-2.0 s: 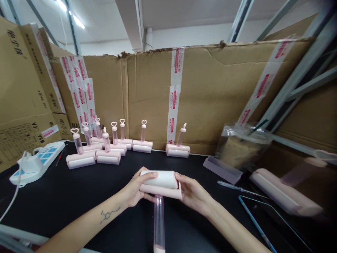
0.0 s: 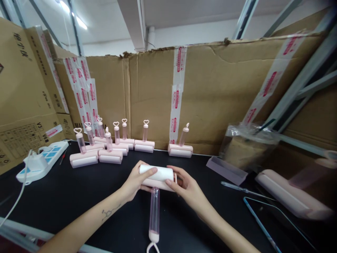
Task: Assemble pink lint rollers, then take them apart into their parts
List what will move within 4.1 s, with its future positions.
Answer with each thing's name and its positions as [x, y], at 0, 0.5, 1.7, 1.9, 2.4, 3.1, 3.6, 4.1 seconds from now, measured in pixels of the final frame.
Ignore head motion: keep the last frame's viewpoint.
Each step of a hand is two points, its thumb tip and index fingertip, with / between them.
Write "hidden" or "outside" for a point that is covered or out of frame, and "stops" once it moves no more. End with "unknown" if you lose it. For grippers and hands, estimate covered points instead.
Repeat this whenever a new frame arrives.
pink lint roller handle frame: [156, 190] [157, 191] [156, 170] [157, 170] [157, 170] [155, 176] [157, 171] [148, 147]
white adhesive roll: [157, 174] [159, 174] [164, 158] [165, 159] [167, 160] [168, 176] [169, 187] [148, 157]
translucent pink roller cover: [226, 171] [226, 171] [201, 147] [198, 143] [172, 158] [170, 176] [171, 189] [148, 158]
left hand: [156, 168]/[150, 169] [153, 166]/[151, 167] [158, 173]/[156, 170] [158, 173]/[156, 171] [158, 173]/[156, 171] [152, 179]/[154, 173] [140, 161]/[139, 151] [137, 156]/[137, 149]

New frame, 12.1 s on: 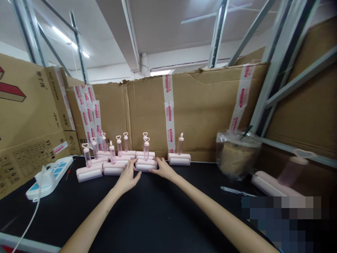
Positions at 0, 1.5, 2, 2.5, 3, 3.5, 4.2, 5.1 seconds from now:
pink lint roller handle frame: [146, 160] [149, 190] [151, 190] [144, 180] [147, 186] [150, 178] [155, 191] [152, 197]
white adhesive roll: [146, 167] [162, 195] [163, 194] [153, 178] [158, 186] [158, 172] [156, 179] [156, 184]
translucent pink roller cover: [146, 168] [163, 194] [167, 193] [184, 165] [179, 174] [178, 169] stops
left hand: [140, 172]/[138, 160] [154, 194]/[152, 193] [155, 192]/[153, 191] [147, 179]/[146, 181] [151, 185]/[150, 186] [151, 173]/[151, 176] [145, 167]/[149, 170] [155, 179]/[150, 177]
right hand: [152, 165]/[152, 160] [163, 188]/[160, 178] [164, 184]/[162, 175] [191, 164]/[195, 156] [184, 180]/[186, 166] [170, 177]/[167, 171] [170, 177]/[167, 174] [172, 191]/[173, 187]

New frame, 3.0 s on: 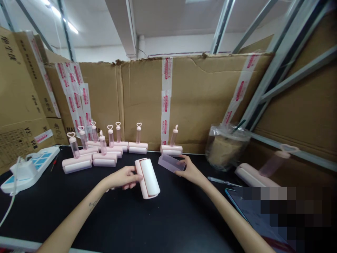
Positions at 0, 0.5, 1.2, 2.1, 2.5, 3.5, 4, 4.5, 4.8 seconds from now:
pink lint roller handle frame: [139, 178] [142, 170] [147, 183] [144, 189] [145, 190] [143, 189] [144, 189] [147, 191] [146, 192]
white adhesive roll: [150, 177] [151, 163] [149, 170] [148, 175] [149, 176] [149, 175] [149, 175] [153, 175] [162, 164]
left hand: [143, 177]/[142, 177] [144, 165]/[144, 167] [138, 159]/[142, 161] [148, 171]/[142, 168] [149, 175]/[145, 169] [145, 168]/[142, 167] [144, 165]/[142, 169] [145, 164]/[145, 161] [142, 161]/[147, 167]
right hand: [176, 170]/[178, 157] [164, 169]/[161, 163] [164, 169]/[160, 166] [164, 182]/[165, 178] [163, 181]/[168, 180] [164, 184]/[166, 180] [164, 183]/[165, 174] [157, 182]/[156, 168] [167, 166]/[167, 158]

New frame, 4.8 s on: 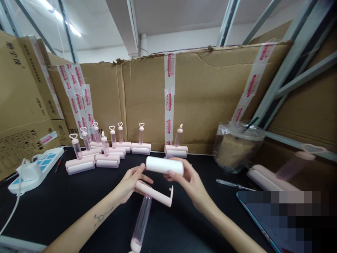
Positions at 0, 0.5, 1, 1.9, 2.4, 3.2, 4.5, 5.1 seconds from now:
pink lint roller handle frame: [148, 196] [146, 190] [146, 187] [151, 179] [145, 176] [149, 185] stops
white adhesive roll: [164, 167] [200, 176] [200, 173] [200, 173] [199, 175] [156, 175] [152, 171] [153, 184]
round pink end cap: hidden hidden hidden hidden hidden [173, 174] [198, 179] [197, 182]
round pink end cap: hidden hidden hidden hidden hidden [140, 175] [136, 172] [142, 166]
left hand: [144, 163]/[149, 169] [139, 160]/[146, 166] [138, 159]/[144, 166] [148, 186]/[145, 181] [138, 181]/[139, 175] [150, 188]/[150, 164] [147, 179]/[147, 164] [150, 179]/[148, 166]
right hand: [170, 169]/[171, 160] [198, 170]/[203, 164] [194, 163]/[204, 152] [170, 174]/[171, 167] [195, 166]/[202, 164] [170, 174]/[167, 164] [198, 178]/[202, 179] [186, 165]/[185, 166]

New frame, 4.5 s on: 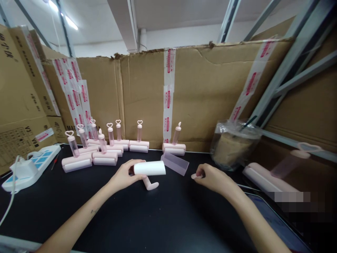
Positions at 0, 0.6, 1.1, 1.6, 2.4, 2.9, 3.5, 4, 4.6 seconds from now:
white adhesive roll: [150, 169] [150, 182] [147, 184] [149, 190] [140, 173] [137, 172] [143, 177] [153, 184] [190, 144]
round pink end cap: [134, 169] [139, 164] [157, 184] [159, 190] [198, 172] [192, 177] stops
left hand: [145, 176]/[145, 161] [147, 177]/[145, 164] [148, 188]/[155, 172] [149, 194]/[156, 181] [149, 179]/[148, 163] [144, 170]/[140, 157] [141, 165]/[135, 158] [150, 174]/[141, 168] [139, 170]/[136, 172]
right hand: [196, 175]/[199, 177] [184, 163]/[183, 164] [163, 191]/[157, 179] [165, 197]/[157, 186] [198, 173]/[204, 176] [194, 180]/[198, 180] [163, 186]/[163, 174] [159, 182]/[158, 165] [187, 143]/[193, 137]

